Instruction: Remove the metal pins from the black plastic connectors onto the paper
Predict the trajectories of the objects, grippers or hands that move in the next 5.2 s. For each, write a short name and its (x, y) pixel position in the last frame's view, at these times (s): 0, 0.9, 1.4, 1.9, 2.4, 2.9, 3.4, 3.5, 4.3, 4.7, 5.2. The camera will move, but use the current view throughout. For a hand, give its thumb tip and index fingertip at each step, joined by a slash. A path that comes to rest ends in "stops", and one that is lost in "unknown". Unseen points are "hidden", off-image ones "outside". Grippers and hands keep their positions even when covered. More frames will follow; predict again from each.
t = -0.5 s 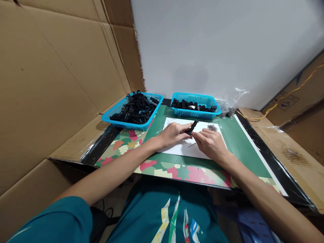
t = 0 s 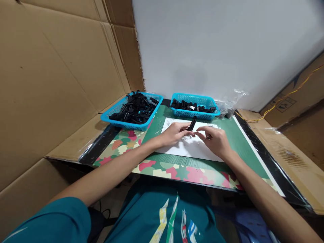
black plastic connector: (191, 126) (196, 134) (198, 139) (193, 140) (192, 141) (192, 128) (184, 92) (185, 97) hidden hidden hidden
black plastic connector: hidden hidden hidden hidden hidden hidden hidden hidden hidden (151, 100) (155, 87)
thin metal pick tool: (205, 139) (206, 134) (204, 128) (201, 128) (200, 130) (213, 127) hidden hidden hidden hidden (204, 130)
left hand: (195, 132)/(196, 135) (193, 136)/(192, 133) (193, 142)/(193, 140) (193, 143)/(192, 141) (193, 143)/(191, 143) (188, 131)/(188, 128) (185, 96)/(185, 94) (185, 101)/(187, 99) (150, 103)/(152, 102) (153, 103)/(152, 102) (160, 92)/(158, 84)
right hand: (197, 132)/(196, 132) (199, 132)/(198, 132) (201, 124)/(200, 131) (195, 135)/(196, 138) (194, 137)/(195, 140) (203, 126)/(203, 129) (202, 127)/(201, 130) (205, 126)/(203, 129) (219, 119)/(215, 124) (212, 129)/(210, 131) (207, 130)/(205, 132)

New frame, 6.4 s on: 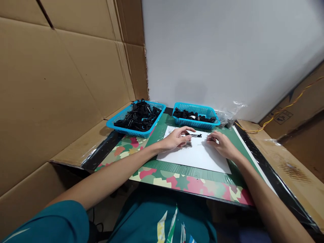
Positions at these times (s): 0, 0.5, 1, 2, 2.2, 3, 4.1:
black plastic connector: (193, 135) (195, 136) (194, 136) (192, 135) (191, 136) (196, 145) (196, 144)
left hand: (195, 137)/(197, 133) (198, 141)/(199, 142) (198, 143)/(197, 143) (195, 140)/(194, 142) (194, 139)/(196, 140) (198, 149)/(201, 144) (199, 148)/(200, 144)
right hand: (207, 140)/(207, 141) (199, 140)/(201, 140) (197, 142)/(198, 139) (196, 140)/(196, 143) (198, 137)/(199, 140) (203, 144)/(203, 146) (200, 142)/(203, 145)

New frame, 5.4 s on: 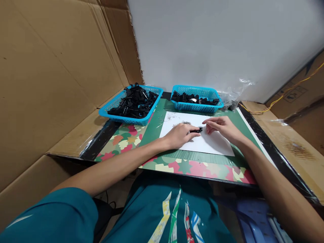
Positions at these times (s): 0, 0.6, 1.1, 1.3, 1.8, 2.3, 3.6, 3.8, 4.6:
black plastic connector: (196, 130) (196, 131) (197, 131) (197, 131) (197, 130) (187, 113) (187, 112) (186, 112) (182, 114)
left hand: (200, 134)/(202, 130) (199, 135)/(201, 130) (198, 137)/(201, 131) (197, 135)/(201, 130) (197, 134)/(201, 130) (192, 115)/(193, 111) (191, 116)/(190, 117) (190, 116)/(190, 116) (186, 116)/(188, 116)
right hand: (205, 121)/(204, 125) (205, 124)/(206, 126) (202, 128)/(205, 130) (201, 128)/(204, 129) (201, 128)/(203, 129) (218, 112)/(217, 119) (197, 124)/(197, 125) (190, 126)/(193, 128) (191, 121)/(193, 123)

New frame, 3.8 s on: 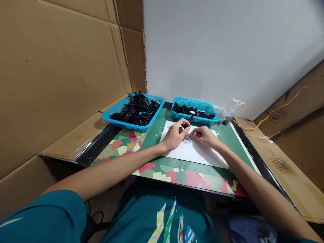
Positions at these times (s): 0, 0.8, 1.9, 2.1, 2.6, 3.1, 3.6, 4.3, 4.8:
black plastic connector: (187, 124) (183, 125) (184, 127) (185, 126) (192, 126) (191, 127) (193, 127) (190, 125) (189, 131)
thin metal pick tool: hidden hidden hidden hidden (195, 141) (194, 143) (197, 141) (202, 138) (201, 138)
left hand: (191, 127)/(190, 128) (187, 127)/(189, 127) (189, 130)/(190, 133) (188, 126)/(191, 128) (189, 131)/(192, 123) (189, 131)/(193, 123) (190, 129)/(196, 124) (192, 128)/(195, 124) (192, 134)/(191, 133)
right hand: (190, 137)/(192, 138) (191, 132)/(192, 134) (191, 133)/(193, 135) (194, 135)/(194, 137) (196, 134)/(194, 138) (194, 134)/(191, 138) (193, 132)/(189, 134) (195, 130)/(193, 131) (195, 133)/(193, 133)

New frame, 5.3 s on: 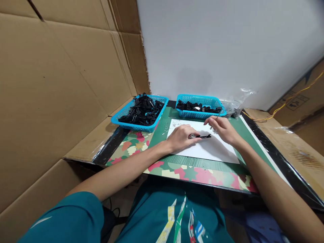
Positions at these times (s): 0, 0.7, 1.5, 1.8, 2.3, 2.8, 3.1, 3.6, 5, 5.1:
black plastic connector: (204, 136) (197, 132) (196, 134) (196, 135) (196, 135) (196, 137) (197, 137) (201, 137) (199, 138) (199, 138)
thin metal pick tool: (212, 128) (206, 130) (206, 131) (205, 132) hidden hidden hidden (209, 127) (205, 126) (206, 126)
right hand: (208, 118)/(206, 127) (200, 132)/(198, 135) (202, 133)/(200, 136) (202, 135)/(199, 138) (201, 136)/(201, 139) (201, 138)/(203, 141) (201, 136)/(201, 140) (206, 118)/(204, 132) (198, 133)/(201, 136) (198, 133)/(201, 136)

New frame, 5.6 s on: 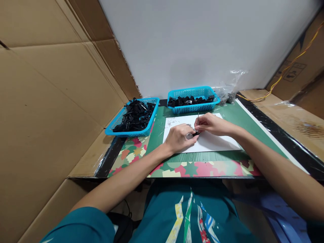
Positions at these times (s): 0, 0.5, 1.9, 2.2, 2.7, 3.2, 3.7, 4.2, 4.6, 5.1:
black plastic connector: (195, 134) (194, 132) (196, 131) (195, 133) (196, 133) (196, 127) (197, 132) (189, 128) (188, 128) (177, 117)
left hand: (197, 136)/(195, 135) (195, 134)/(194, 133) (196, 136)/(194, 134) (196, 136)/(195, 134) (197, 135)/(196, 133) (193, 129)/(193, 126) (194, 122)/(194, 127) (191, 123)/(191, 126) (190, 123)/(191, 125) (184, 114)/(183, 115)
right hand: (193, 129)/(197, 131) (197, 128)/(196, 133) (195, 124)/(197, 130) (196, 130)/(195, 132) (197, 130)/(196, 132) (195, 120)/(196, 123) (192, 120)/(192, 122) (191, 119)/(192, 122) (190, 121)/(192, 123) (193, 116)/(196, 119)

